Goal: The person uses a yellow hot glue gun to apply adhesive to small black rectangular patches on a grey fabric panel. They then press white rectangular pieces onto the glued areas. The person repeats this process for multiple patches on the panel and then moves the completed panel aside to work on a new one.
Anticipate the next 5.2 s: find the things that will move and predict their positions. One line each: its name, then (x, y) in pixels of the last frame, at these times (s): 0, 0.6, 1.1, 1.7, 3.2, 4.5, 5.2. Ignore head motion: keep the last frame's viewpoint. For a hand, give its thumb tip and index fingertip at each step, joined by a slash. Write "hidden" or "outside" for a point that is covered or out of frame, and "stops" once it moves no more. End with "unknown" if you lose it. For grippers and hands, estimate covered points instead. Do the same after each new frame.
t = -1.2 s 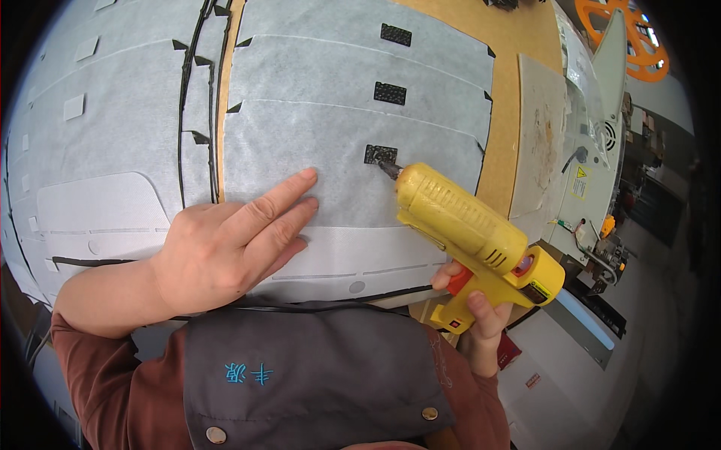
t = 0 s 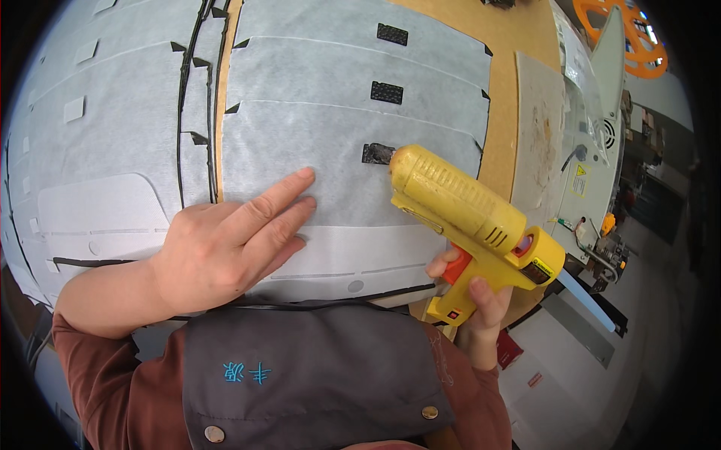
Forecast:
yellow hot glue gun: (473, 226) (470, 231) (541, 218) (535, 180) (539, 202) stops
bunch of small white pieces: hidden hidden hidden (244, 278) (317, 286) (304, 246) (285, 224)
left hand: (283, 242)/(300, 204) (281, 241)/(299, 205) (278, 231)/(299, 200) (253, 314)/(289, 200) (317, 298)/(378, 183) (348, 256)/(342, 247) (336, 239)/(333, 229)
right hand: (474, 278)/(464, 227) (469, 288)/(463, 234) (548, 250)/(529, 226) (550, 208)/(530, 194) (346, 279)/(350, 265) (373, 258)/(376, 230) (383, 240)/(394, 236)

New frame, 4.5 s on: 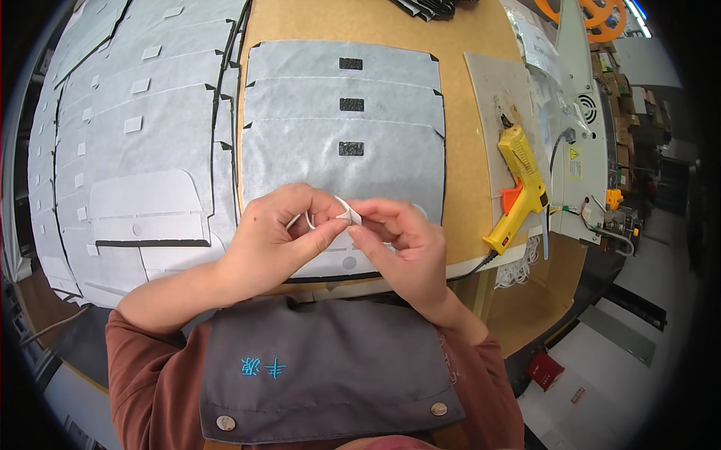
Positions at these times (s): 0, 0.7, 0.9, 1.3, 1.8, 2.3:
bunch of small white pieces: (301, 220) (285, 201) hidden hidden hidden hidden
white rectangular piece: (348, 211) (349, 210) (348, 164) (355, 152) stops
left hand: (336, 228)/(331, 221) (323, 211)/(321, 205) (309, 164)/(311, 150) (312, 168)/(331, 148) (314, 173)/(345, 151) (311, 178)/(346, 152)
right hand: (356, 228)/(355, 204) (364, 214)/(372, 210) (362, 174)/(371, 173) (368, 158)/(377, 162) (378, 161)/(388, 147) (364, 198)/(365, 156)

